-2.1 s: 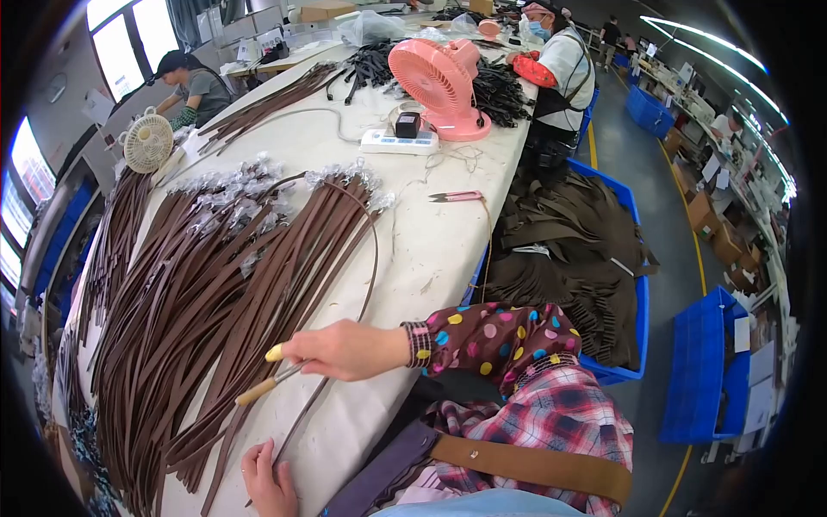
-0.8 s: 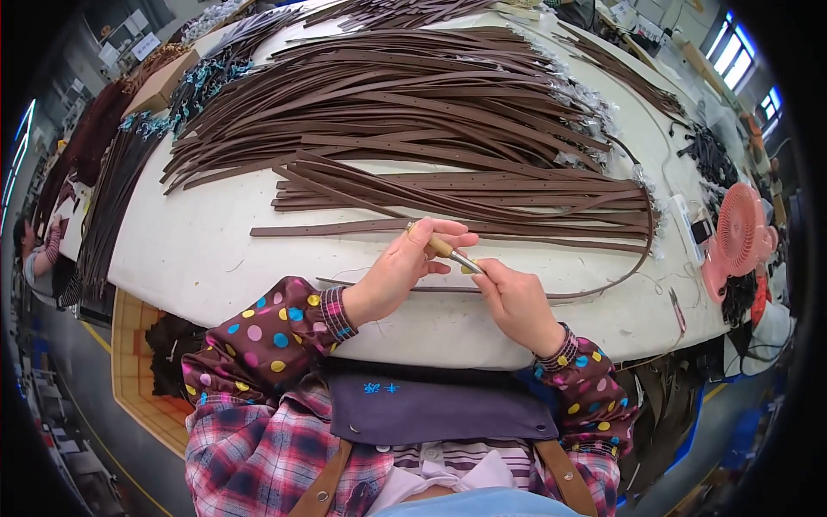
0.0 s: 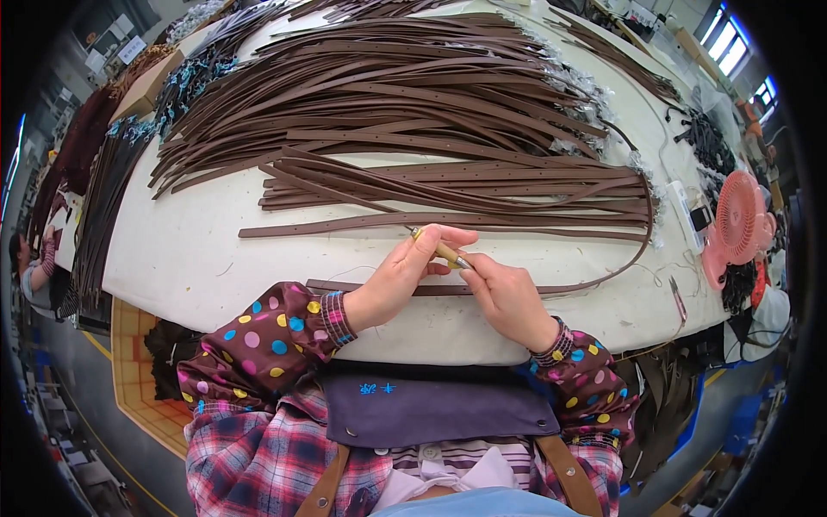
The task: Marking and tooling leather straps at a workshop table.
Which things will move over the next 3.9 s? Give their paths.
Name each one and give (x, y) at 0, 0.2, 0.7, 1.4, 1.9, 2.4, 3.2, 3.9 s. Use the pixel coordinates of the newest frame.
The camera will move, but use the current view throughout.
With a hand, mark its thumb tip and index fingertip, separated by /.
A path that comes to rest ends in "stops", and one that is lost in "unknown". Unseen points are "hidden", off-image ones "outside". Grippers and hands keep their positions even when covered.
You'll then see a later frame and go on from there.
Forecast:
corded metal heating pen with tan grip: (456, 260) (460, 250) (490, 247) (450, 270) (443, 263) (443, 259) (485, 236) (475, 261)
brown leather strap: (575, 288) (575, 288) (575, 288) (550, 275) (535, 257) (557, 286) (569, 260) (568, 266)
left hand: (431, 226)/(467, 238) (425, 215)/(464, 219) (439, 241)/(455, 197) (378, 284)/(386, 272) (338, 286)/(337, 266) (343, 283)/(342, 278) (404, 285)/(400, 272) (394, 278)/(387, 273)
right hand: (462, 274)/(457, 256) (469, 260)/(473, 240) (492, 230)/(474, 225) (421, 260)/(410, 241) (410, 259)/(398, 243) (402, 261)/(389, 238) (442, 245)/(449, 239) (427, 274)/(442, 263)

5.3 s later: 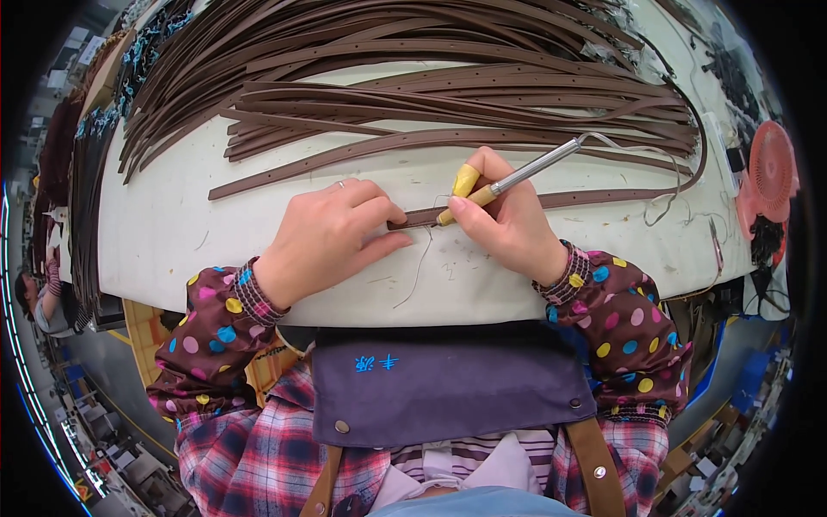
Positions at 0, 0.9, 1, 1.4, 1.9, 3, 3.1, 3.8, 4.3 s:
corded metal heating pen with tan grip: (507, 182) (486, 216) (481, 212) (480, 220) (476, 224) (479, 219) (479, 220) (478, 211) (498, 203)
left hand: (392, 233)/(395, 221) (381, 210)/(382, 201) (385, 202)/(381, 193) (386, 195)/(388, 193) (388, 200)/(387, 198) (387, 216)/(382, 200) (388, 216)/(383, 199) (381, 219)/(382, 209) (393, 219)/(389, 204)
right hand: (446, 204)/(460, 194) (447, 206)/(442, 184) (446, 203)/(442, 179) (442, 211)/(441, 188) (438, 220)/(439, 196) (442, 209)/(448, 188) (442, 210)/(448, 190) (442, 206)/(436, 185) (449, 183)/(443, 157)

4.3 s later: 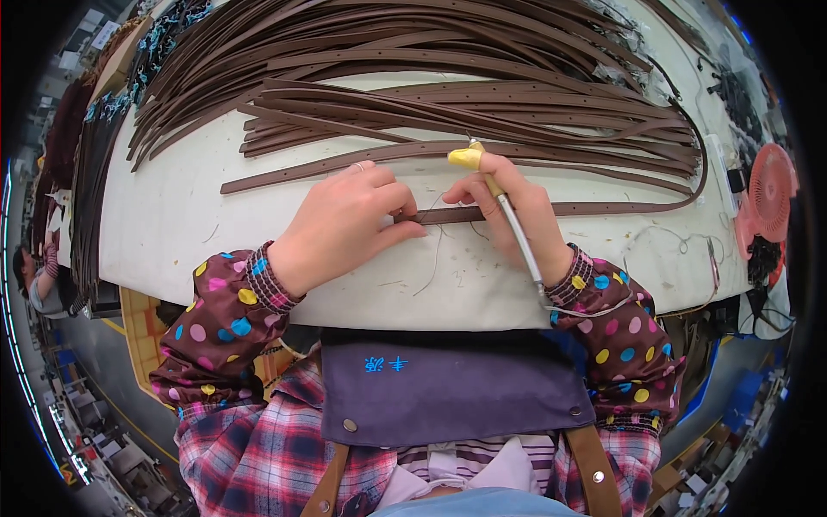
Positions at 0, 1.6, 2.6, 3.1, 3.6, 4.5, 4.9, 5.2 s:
corded metal heating pen with tan grip: (509, 215) (501, 224) hidden (501, 230) stops
brown leather strap: (607, 208) (597, 207) (589, 207) stops
left hand: (405, 224)/(403, 209) (416, 207)/(404, 205) (416, 210)/(403, 208) unknown
right hand: (463, 193)/(459, 167) (436, 226)/(465, 211) unknown

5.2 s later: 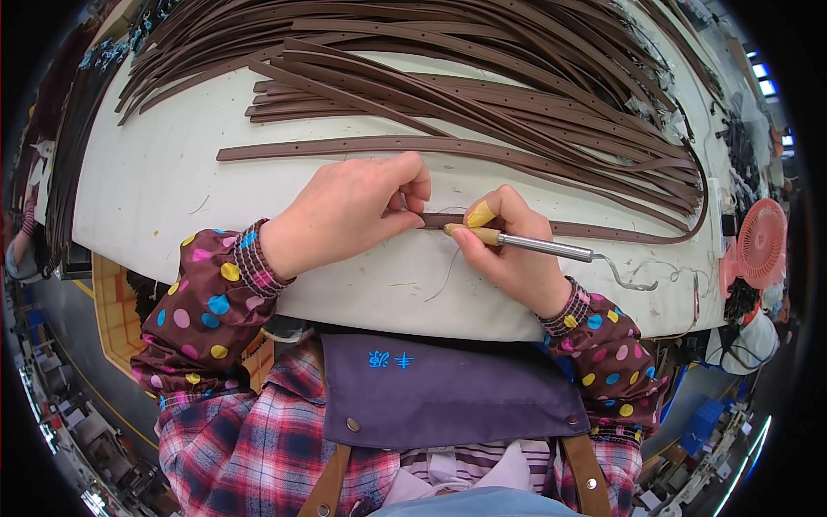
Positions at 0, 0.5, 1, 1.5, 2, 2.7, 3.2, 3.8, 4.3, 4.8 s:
corded metal heating pen with tan grip: (517, 240) (518, 241) (519, 241) (507, 251) (505, 245) (505, 251) (529, 237) (516, 223) stops
left hand: (409, 218)/(409, 196) (410, 218)/(409, 198) (409, 219)/(408, 198) (409, 221)/(412, 194) (404, 225)/(401, 203) (398, 222)/(407, 214) stops
right hand: (450, 233)/(482, 223) (451, 232)/(484, 222) (449, 232)/(482, 222) (479, 232)/(479, 218) (474, 235)/(481, 215) (473, 231)/(481, 218) (471, 228)/(461, 197) (450, 232)/(474, 217) stops

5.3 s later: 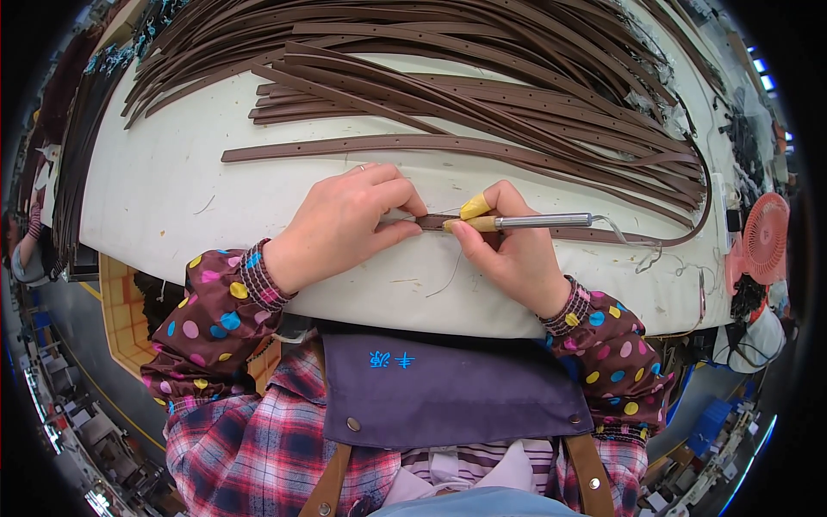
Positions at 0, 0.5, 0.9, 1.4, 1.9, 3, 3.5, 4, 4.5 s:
corded metal heating pen with tan grip: (514, 221) (515, 222) (532, 224) (501, 244) (506, 237) (515, 228) (515, 236) (484, 237) (505, 228)
brown leather strap: (610, 237) (610, 237) (613, 238) (618, 234) (622, 235) (627, 237) (627, 239) (611, 228) (608, 221)

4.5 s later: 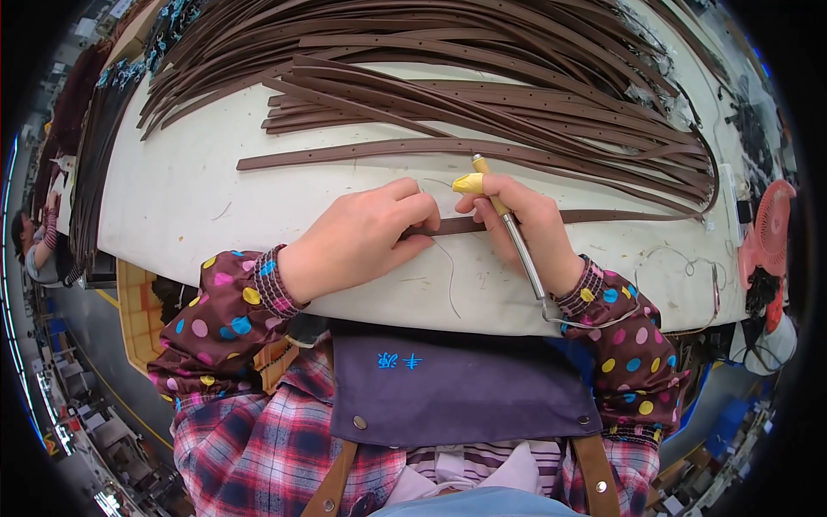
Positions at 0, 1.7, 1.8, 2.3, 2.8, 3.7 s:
corded metal heating pen with tan grip: (510, 226) (499, 223) (498, 223) (499, 223) (500, 218) (490, 224)
right hand: (475, 203)/(465, 191) (439, 230)/(462, 212) (439, 230)/(462, 212) (439, 230)/(462, 212) (439, 230)/(460, 213) (433, 233)/(450, 216)

